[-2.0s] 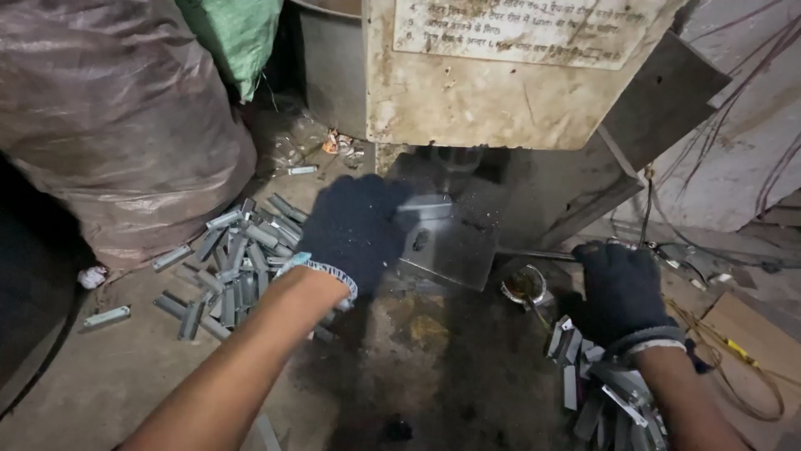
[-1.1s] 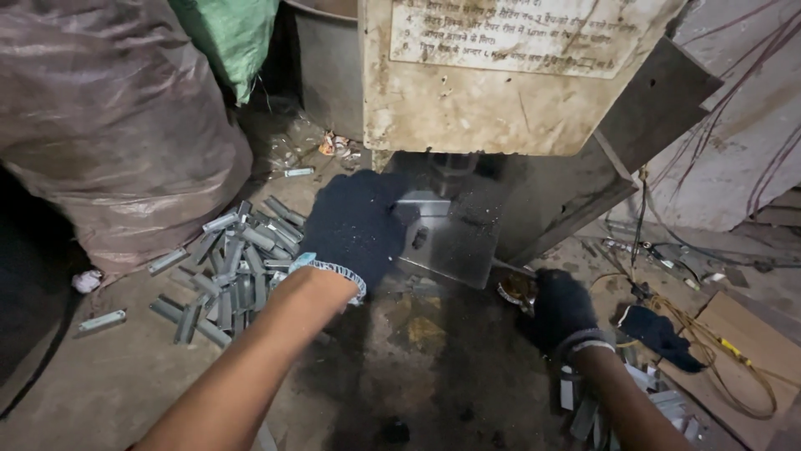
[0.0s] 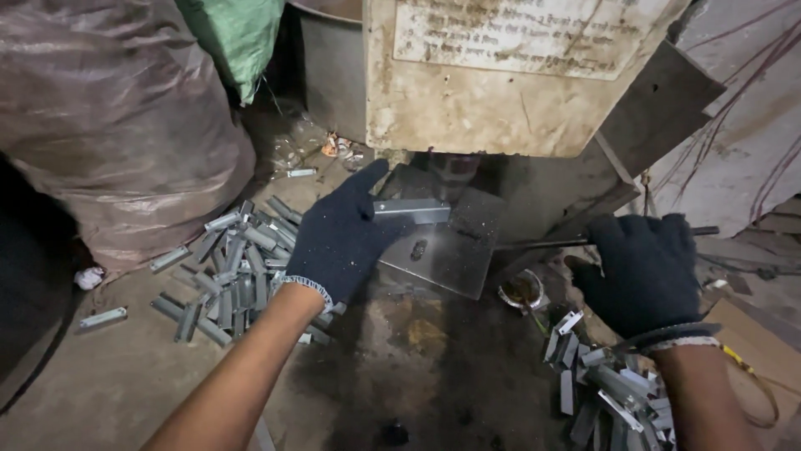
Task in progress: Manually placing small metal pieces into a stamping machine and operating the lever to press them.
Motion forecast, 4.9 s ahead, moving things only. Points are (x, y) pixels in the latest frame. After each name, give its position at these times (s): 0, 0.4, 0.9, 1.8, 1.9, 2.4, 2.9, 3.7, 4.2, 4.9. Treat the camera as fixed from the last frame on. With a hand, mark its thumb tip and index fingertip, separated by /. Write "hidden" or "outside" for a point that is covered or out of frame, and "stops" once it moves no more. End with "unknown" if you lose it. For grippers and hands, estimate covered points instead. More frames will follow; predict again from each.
long dark metal lever rod: (576, 243) (575, 246) (577, 245) (555, 258) (552, 263) (539, 266) (520, 274) (575, 241) (571, 239) (549, 261)
small grey metal channel piece: (412, 210) (405, 218) (393, 213) (426, 210) (428, 212) (424, 213) stops
left hand: (410, 226)/(380, 164) (408, 222)/(380, 158) (412, 223)/(364, 153) (438, 224)/(424, 156) (442, 230)/(418, 168) (428, 223)/(413, 191) (428, 219)/(401, 205) (426, 226)/(404, 203) (428, 215)/(407, 197) (423, 221)/(410, 212)
right hand: (575, 270)/(591, 240) (573, 271)/(590, 239) (570, 274)/(589, 244) (567, 292)/(578, 259) (552, 302)/(569, 260) (537, 308)/(562, 276) (515, 308)/(532, 290) (585, 262)/(595, 240) (571, 263)/(586, 240) (551, 295)/(565, 267)

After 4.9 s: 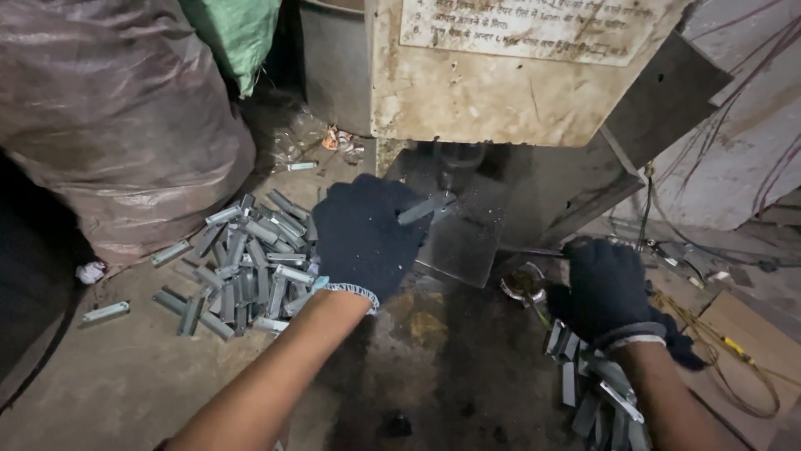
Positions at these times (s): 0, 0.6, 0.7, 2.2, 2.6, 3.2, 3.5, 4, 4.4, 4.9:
long dark metal lever rod: (553, 253) (539, 257) (534, 261) (610, 222) stops
small grey metal channel piece: (423, 208) (424, 195) (423, 195) (420, 204) (338, 192) hidden hidden hidden hidden hidden
small grey metal channel piece: hidden hidden hidden hidden hidden (474, 373) (462, 303) (436, 215) (426, 190) (437, 217)
left hand: (425, 212)/(412, 203) (411, 192)/(403, 165) (410, 190)/(401, 164) (423, 212)/(398, 183) (332, 211)/(338, 211) (343, 216)/(360, 222) (452, 309)/(470, 287) (413, 220)/(408, 207) (430, 200)/(425, 195) (437, 227)/(424, 211)
right hand: (553, 287)/(567, 259) (532, 298)/(547, 269) (527, 302)/(545, 268) unknown

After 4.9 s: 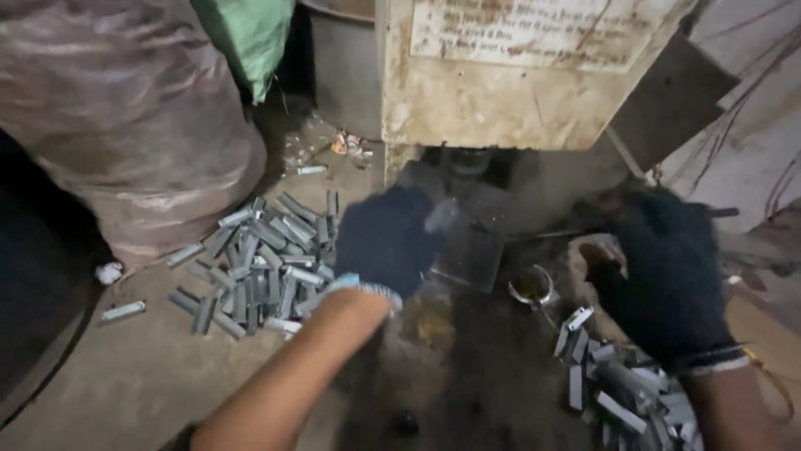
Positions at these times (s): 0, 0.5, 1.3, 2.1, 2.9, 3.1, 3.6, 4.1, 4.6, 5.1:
long dark metal lever rod: (578, 232) (592, 241) (570, 259) (572, 257) (605, 230) (605, 227) (596, 239) (573, 256) (543, 272) (599, 242)
small grey metal channel piece: (441, 217) (445, 222) (428, 200) (425, 196) (443, 214) (441, 213) (443, 210) (440, 203) (442, 209) (436, 212)
left hand: (441, 226)/(428, 211) (448, 242)/(426, 233) (414, 202)/(409, 176) (401, 199)/(415, 180) (436, 236)/(429, 216) (432, 232)/(428, 211) (431, 218)/(432, 198) (428, 212)/(437, 176) (421, 216)/(426, 195) (445, 234)/(431, 202)
right hand: (588, 256)/(594, 220) (597, 280)/(618, 231) (574, 298)/(595, 266) (587, 281)/(595, 262) (642, 262)/(663, 230) (689, 257)/(710, 222) (608, 278)/(625, 246) (571, 301)/(595, 263) (538, 312)/(561, 294) (612, 271)/(625, 256)

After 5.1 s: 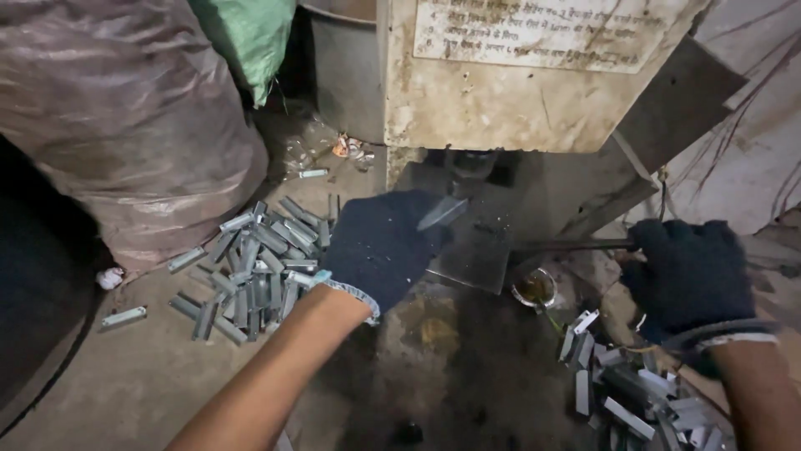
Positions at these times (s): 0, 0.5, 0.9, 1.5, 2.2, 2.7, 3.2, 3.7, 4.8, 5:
long dark metal lever rod: (606, 244) (606, 239) (605, 241) (604, 246) (613, 228) (588, 260) (570, 261) (544, 271) (615, 237) (612, 236)
small grey metal channel piece: (441, 213) (428, 197) (431, 204) (427, 201) (401, 203) (443, 209) (446, 202) (446, 205) (441, 215) (439, 222)
left hand: (449, 235)/(435, 202) (423, 192)/(429, 164) (438, 232)/(436, 198) (428, 211)/(420, 173) (412, 209)/(383, 148) (457, 215)/(435, 162) (444, 220)/(435, 183) (442, 218)/(424, 194) (432, 232)/(429, 205) (440, 205)/(433, 186)
right hand: (619, 274)/(632, 258) (622, 265)/(638, 244) (616, 261)/(636, 247) (613, 271)/(634, 246) (616, 255)/(641, 225) (596, 298)/(614, 263) (566, 304)/(595, 273) (542, 308)/(562, 288) (627, 271)/(650, 236) (624, 273)/(644, 237)

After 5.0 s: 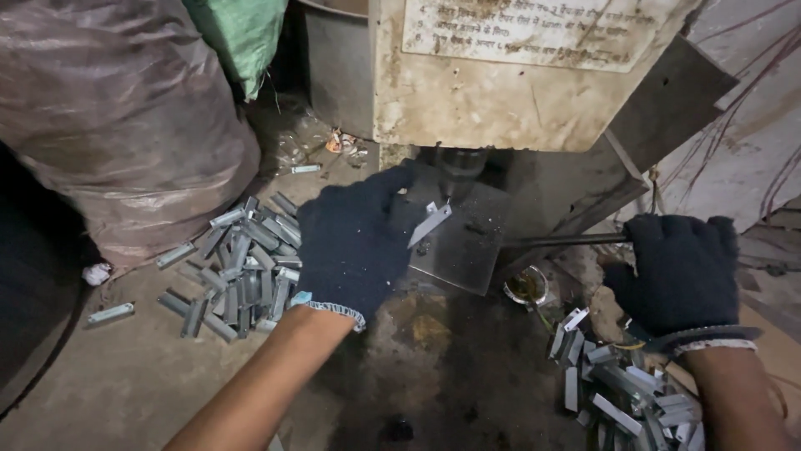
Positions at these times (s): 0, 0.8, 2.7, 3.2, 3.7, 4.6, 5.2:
long dark metal lever rod: (601, 238) (574, 261) (610, 225) (610, 225) (610, 225) (605, 229) (593, 247)
small grey metal channel piece: (429, 223) (428, 212) (423, 210) (320, 354) hidden hidden hidden
small grey metal channel piece: hidden hidden hidden hidden (457, 380) (423, 217) (422, 215)
left hand: (430, 206)/(424, 187) (421, 215)/(414, 203) (420, 219)/(403, 200) (311, 333)/(312, 328) (350, 351)/(377, 326) (410, 225)/(401, 214) (406, 218)/(409, 202)
right hand: (613, 275)/(632, 239) (579, 301)/(601, 264) unknown

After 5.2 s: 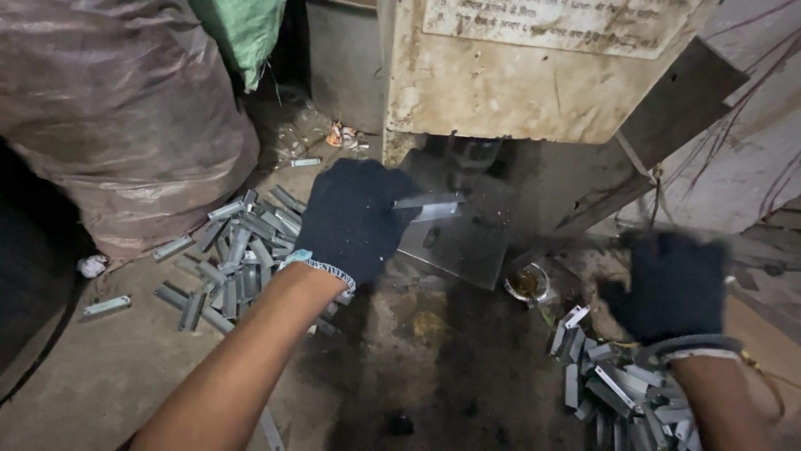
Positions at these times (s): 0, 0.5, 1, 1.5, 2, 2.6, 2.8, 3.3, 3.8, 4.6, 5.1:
long dark metal lever rod: (596, 242) (573, 253) (552, 266) (602, 237) (606, 234) (612, 227) (609, 231) (602, 248) (585, 257) (546, 272) (610, 231)
small grey metal channel piece: (427, 207) (430, 193) (434, 190) (426, 194) (433, 205) (438, 213) (442, 214) (441, 212) (442, 207) (443, 201) (434, 201)
left hand: (411, 210)/(414, 193) (410, 194)/(408, 168) (416, 189)/(410, 160) (401, 194)/(414, 174) (423, 212)/(421, 187) (426, 232)/(429, 197) (427, 227)/(433, 201) (426, 227)/(426, 200) (424, 220)/(425, 199) (425, 212)/(417, 194) (424, 215)/(420, 187)
right hand: (606, 281)/(632, 238) (574, 300)/(600, 251) (545, 316)/(571, 278) (607, 273)/(623, 241) (610, 264)/(641, 236) (622, 257)/(652, 212) (617, 272)/(644, 222) (601, 284)/(633, 236) (581, 302)/(620, 245) (537, 323)/(563, 274) (634, 274)/(659, 235)

